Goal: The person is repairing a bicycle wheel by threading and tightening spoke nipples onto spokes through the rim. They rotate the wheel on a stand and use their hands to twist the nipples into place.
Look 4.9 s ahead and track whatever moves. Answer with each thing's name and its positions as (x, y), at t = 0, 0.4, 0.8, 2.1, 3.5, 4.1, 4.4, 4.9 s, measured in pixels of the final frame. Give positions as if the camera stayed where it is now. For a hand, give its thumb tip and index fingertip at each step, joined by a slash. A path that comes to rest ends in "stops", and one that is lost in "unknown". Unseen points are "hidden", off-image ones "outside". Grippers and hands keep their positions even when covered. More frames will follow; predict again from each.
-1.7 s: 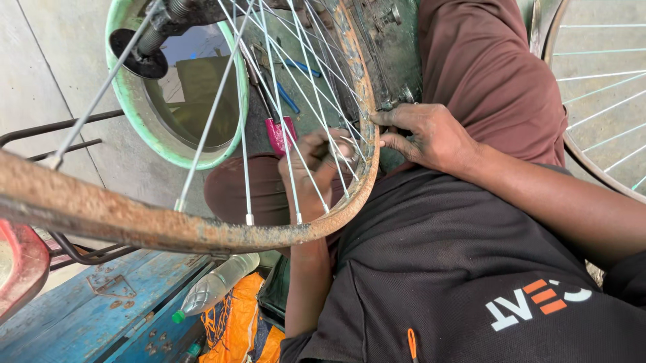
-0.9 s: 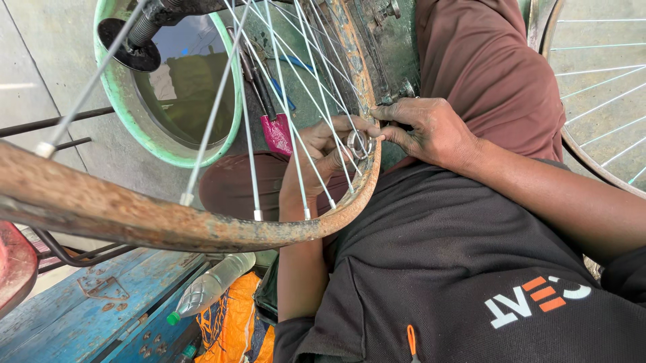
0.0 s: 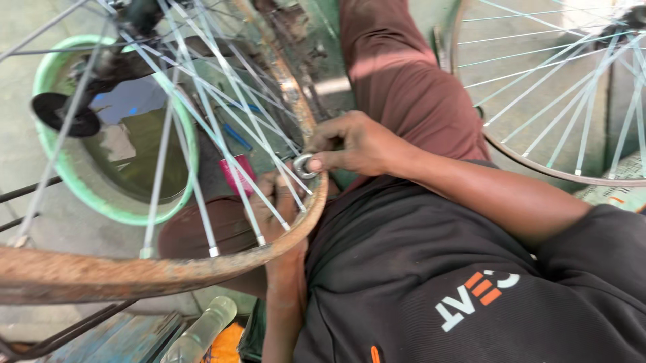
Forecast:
rusty spoked bicycle wheel: (187, 116) (196, 92) (186, 101) (191, 136) (202, 136) (200, 132) stops
round metal spoke wrench: (305, 166) (310, 158) (318, 138) (356, 178) (362, 163) stops
left hand: (284, 175)/(294, 174) (286, 175)/(302, 165) (229, 224)/(221, 203) (312, 207)/(301, 196) (311, 229)/(292, 213) (330, 189)/(319, 171) (339, 190)/(330, 180) (327, 185)/(326, 175)
right hand: (313, 167)/(312, 155) (314, 162)/(307, 147) (327, 143)/(316, 128) (359, 178)/(350, 171) (355, 167)/(353, 162) stops

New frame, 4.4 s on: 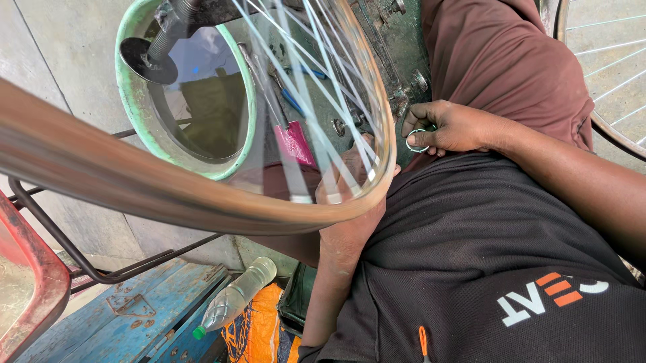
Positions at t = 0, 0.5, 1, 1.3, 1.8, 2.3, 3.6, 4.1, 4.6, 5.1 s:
rusty spoked bicycle wheel: (257, 96) (256, 92) (251, 96) (251, 95) (258, 99) (326, 10) outside outside outside (281, 24)
round metal spoke wrench: (418, 140) (419, 141) (412, 116) (373, 113) (367, 114) hidden hidden hidden hidden hidden
left hand: (395, 166)/(387, 155) (382, 161)/(382, 149) (381, 164)/(367, 146) (376, 163)/(368, 147) (355, 141)/(353, 126) (394, 140)/(386, 121) (353, 148)/(347, 132) (336, 170)/(349, 152) (351, 135)/(344, 127) (366, 132)/(357, 127)
right hand: (408, 144)/(407, 139) (408, 144)/(407, 139) (403, 118)/(405, 106) (370, 111)/(363, 96) (365, 126)/(358, 96) (398, 139)/(395, 118) (365, 129)/(353, 101) (377, 133)/(364, 117) (376, 133)/(362, 116) (369, 117)/(370, 110)

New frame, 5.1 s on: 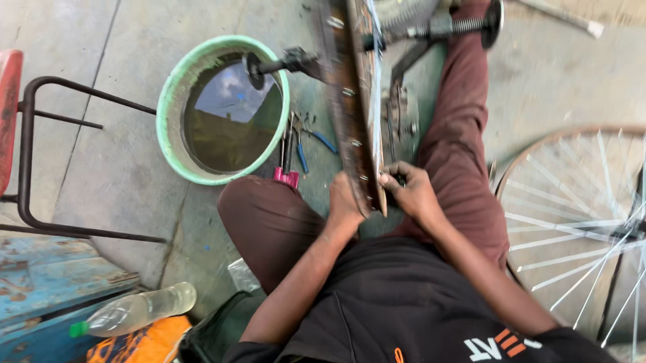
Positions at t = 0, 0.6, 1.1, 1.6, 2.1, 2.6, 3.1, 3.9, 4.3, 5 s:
rusty spoked bicycle wheel: (355, 86) (325, 111) (319, 113) (326, 113) (340, 104) (351, 88) (337, 101) (331, 99) (323, 104) (326, 100)
round metal spoke wrench: hidden (367, 173) (375, 165) (377, 169) (383, 181) (383, 182) (384, 166) stops
left hand: (381, 183)/(374, 178) (361, 166)/(357, 153) (370, 164)/(371, 154) (387, 169)/(377, 162) (367, 188)/(375, 173) (381, 194)/(387, 172) (373, 169)/(375, 156) (390, 165)/(383, 156) (374, 156)/(377, 155) (369, 156)/(370, 150)
right hand: (382, 176)/(382, 173) (389, 194)/(390, 172) (386, 193)/(388, 170) (393, 196)/(390, 167) (393, 182)/(379, 166) (386, 184)/(382, 180) (389, 167)/(389, 157) (406, 168)/(405, 160) (390, 163)/(395, 155) (382, 171)/(395, 159)

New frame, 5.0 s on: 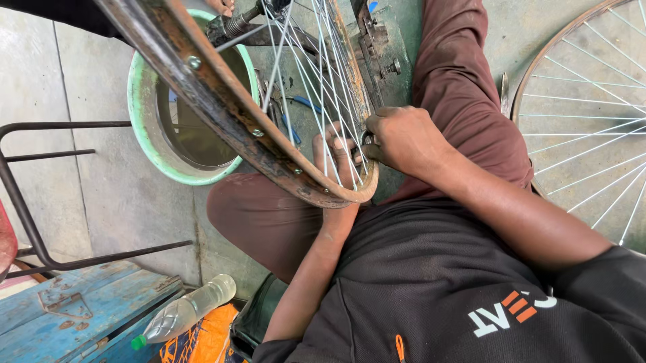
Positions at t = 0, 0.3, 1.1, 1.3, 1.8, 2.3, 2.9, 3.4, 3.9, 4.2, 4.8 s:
rusty spoked bicycle wheel: (278, 86) (267, 84) (278, 87) (271, 83) (277, 84) (285, 89) (286, 91) (284, 93) (283, 96) (288, 93) (279, 123)
round metal spoke wrench: (367, 140) (364, 139) (365, 165) (362, 168) (361, 143) (366, 137) (367, 133) (369, 136) (365, 133) (364, 120) (415, 92)
left hand: (342, 141)/(344, 130) (350, 147)/(345, 133) (353, 159)/(358, 131) (359, 163)/(364, 143) (373, 148)/(364, 138) (361, 145)/(355, 129) (362, 154)/(355, 133) (361, 155)/(355, 136) (360, 155)/(353, 135) (361, 156)/(354, 133) (304, 200)/(283, 191)
right hand: (365, 149)/(377, 132) (366, 153)/(376, 138) (370, 164)/(376, 157) (366, 165)/(381, 156) (380, 154)/(374, 133) (368, 135)/(367, 121) (371, 130)/(364, 114) (374, 134)/(371, 124) (372, 130)/(369, 118) (371, 115)/(367, 104) (419, 92)/(420, 82)

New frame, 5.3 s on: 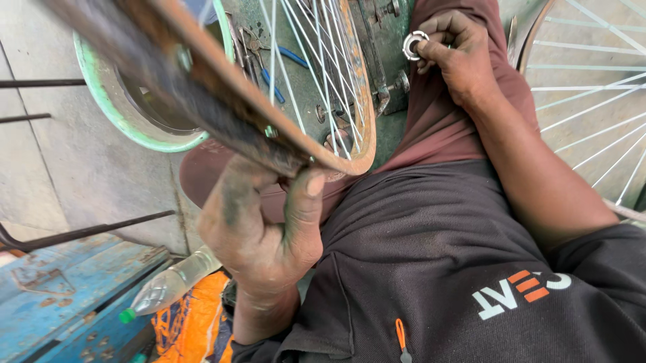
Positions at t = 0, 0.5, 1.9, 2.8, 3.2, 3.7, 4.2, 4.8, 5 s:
rusty spoked bicycle wheel: (257, 71) (258, 58) (254, 43) (247, 45) (254, 43) (259, 42) (254, 46) (244, 52) (243, 50)
left hand: (320, 173)/(294, 161) (358, 156)/(357, 140) (318, 157)/(315, 146) (355, 157)/(347, 133) (307, 150)/(299, 146) (299, 150)/(290, 141) (298, 130)/(292, 114) (321, 44)/(315, 11) (327, 75)/(314, 39)

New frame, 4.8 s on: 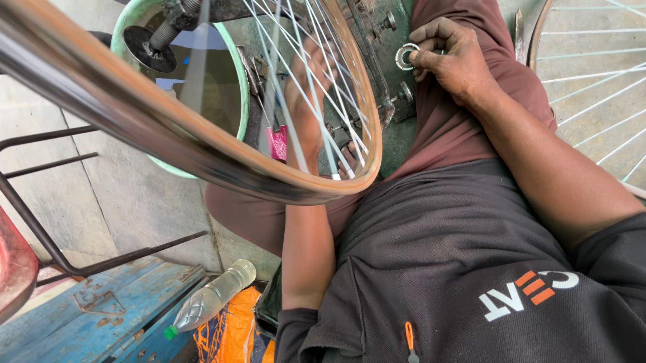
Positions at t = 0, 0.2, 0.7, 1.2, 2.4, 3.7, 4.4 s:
round metal spoke wrench: (408, 56) (410, 53) (407, 58) (407, 60) (398, 65) (357, 128) (355, 121)
left hand: (315, 71)/(309, 41) (319, 101)/(308, 67) (276, 87)/(286, 59) (328, 89)/(312, 67) (323, 90)/(309, 59) (326, 97)/(323, 76) (324, 91)/(324, 70)
right hand: (412, 57)/(412, 40) (413, 55)/(411, 38) (411, 56)/(409, 42) (411, 58)/(408, 43) (404, 67)/(400, 50) (359, 129)/(357, 116) (350, 125)/(361, 107)

